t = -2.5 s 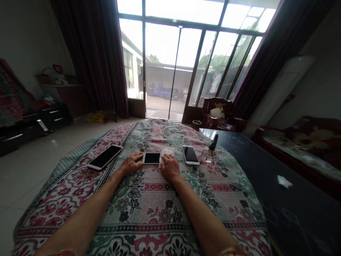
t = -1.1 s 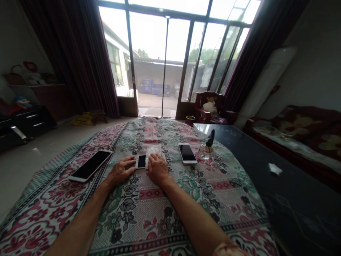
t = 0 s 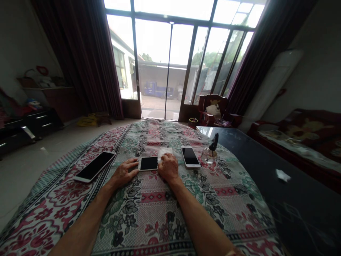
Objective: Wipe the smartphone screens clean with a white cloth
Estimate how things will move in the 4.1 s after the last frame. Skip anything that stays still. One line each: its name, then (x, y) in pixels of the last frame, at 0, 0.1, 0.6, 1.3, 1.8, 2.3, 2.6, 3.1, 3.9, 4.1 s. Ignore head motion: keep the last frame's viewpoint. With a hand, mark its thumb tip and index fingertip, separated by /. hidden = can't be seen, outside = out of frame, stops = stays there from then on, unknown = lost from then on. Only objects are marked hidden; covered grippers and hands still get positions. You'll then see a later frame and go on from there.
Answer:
white cloth: (165, 152) (165, 152) (147, 154) (165, 152) (147, 154) (164, 151) (164, 151) (147, 154) (149, 153) (145, 155)
white smartphone: (150, 164) (150, 164) (157, 162) (151, 163) (157, 162) (152, 163) (152, 163) (157, 162) stops
right hand: (162, 163)/(160, 160) (162, 162)/(161, 159) (144, 166)/(141, 164) (164, 161)/(161, 160) (144, 168)/(140, 165) (164, 160)/(159, 161) (160, 161)/(157, 160) (142, 168)/(139, 166) (146, 166)/(142, 163) (141, 168)/(137, 167)

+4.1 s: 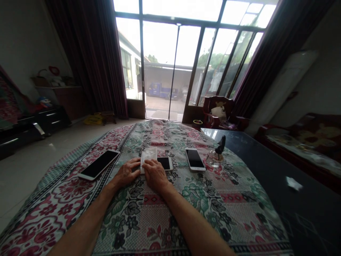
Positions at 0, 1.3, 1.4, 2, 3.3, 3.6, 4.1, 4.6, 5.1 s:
white cloth: (149, 155) (165, 153) (169, 153) (152, 154) (162, 153) (170, 152) (166, 152) (154, 154) (169, 152)
right hand: (145, 169)/(140, 167) (157, 162)/(156, 163) (163, 160)/(161, 161) (145, 170)/(142, 164) (157, 160)/(155, 163) (170, 156)/(166, 155) (162, 162)/(160, 160) (150, 167)/(147, 164) (169, 161)/(164, 159)

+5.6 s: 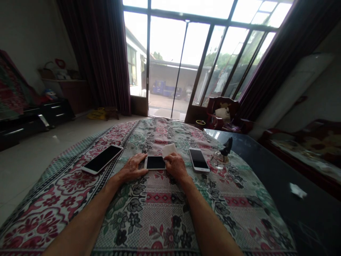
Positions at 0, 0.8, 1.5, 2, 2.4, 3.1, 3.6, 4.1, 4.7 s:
white cloth: (169, 150) (153, 153) (170, 154) (173, 155) (175, 154) (176, 153) (179, 159) (178, 160) (177, 155)
right hand: (168, 160)/(163, 160) (148, 168)/(145, 165) (168, 168)/(165, 165) (176, 169)/(168, 165) (180, 167)/(172, 163) (176, 161)/(169, 159) (177, 171)/(171, 171) (175, 170)/(172, 172) (175, 162)/(171, 163)

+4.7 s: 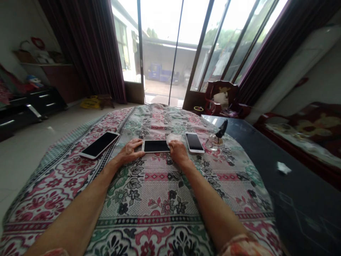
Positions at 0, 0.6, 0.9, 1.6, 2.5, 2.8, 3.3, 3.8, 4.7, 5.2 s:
white cloth: (174, 139) (173, 141) (174, 141) (162, 135) (172, 136) (158, 134) (152, 135) (151, 138) (164, 138) (158, 139)
right hand: (171, 146)/(168, 147) (172, 149)/(168, 151) (172, 151)/(169, 154) (159, 147)/(157, 146) (171, 144)/(167, 146) (154, 145)/(152, 145) (150, 145)/(146, 145) (148, 150)/(143, 148) (160, 149)/(157, 146) (157, 147)/(154, 146)

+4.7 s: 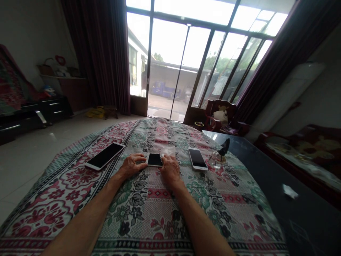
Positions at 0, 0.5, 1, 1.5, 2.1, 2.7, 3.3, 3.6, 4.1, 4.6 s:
white cloth: (168, 152) (162, 152) (176, 154) (166, 153) (154, 153) (161, 153) (167, 155) (171, 154) (157, 153) (175, 154)
left hand: (147, 164)/(147, 161) (147, 164)/(146, 161) (148, 164)/(146, 161) (145, 164)/(147, 161) (139, 161)/(145, 161) (139, 160)/(145, 161) (139, 161)/(144, 161) (139, 161)/(144, 161) (139, 161)/(145, 161) (149, 165)/(151, 154)
right hand: (164, 163)/(160, 160) (161, 161)/(158, 160) (171, 159)/(168, 162) unknown

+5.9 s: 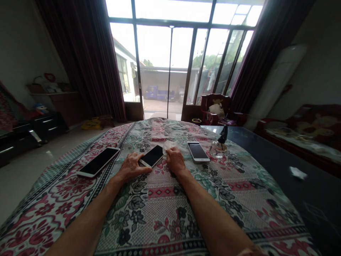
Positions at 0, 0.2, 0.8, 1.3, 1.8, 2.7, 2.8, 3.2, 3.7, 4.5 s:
white cloth: (169, 146) (167, 147) (162, 149) (158, 153) (166, 145) (166, 142) (166, 143) (166, 142) (165, 142) (165, 146)
left hand: (150, 169)/(145, 156) (150, 169)/(146, 156) (150, 169)/(146, 156) (150, 169)/(146, 156) (150, 169)/(146, 156) (148, 169)/(148, 157) (145, 170)/(147, 157) (140, 167)/(142, 154) (143, 169)/(142, 155) (139, 166)/(140, 154)
right hand: (168, 154)/(164, 153) (166, 155)/(163, 157) (161, 159)/(160, 161) (156, 164)/(156, 167) (165, 153)/(163, 155) (166, 149)/(163, 151) (166, 149)/(163, 150) (164, 149)/(162, 151) (164, 148)/(161, 150) (166, 153)/(163, 155)

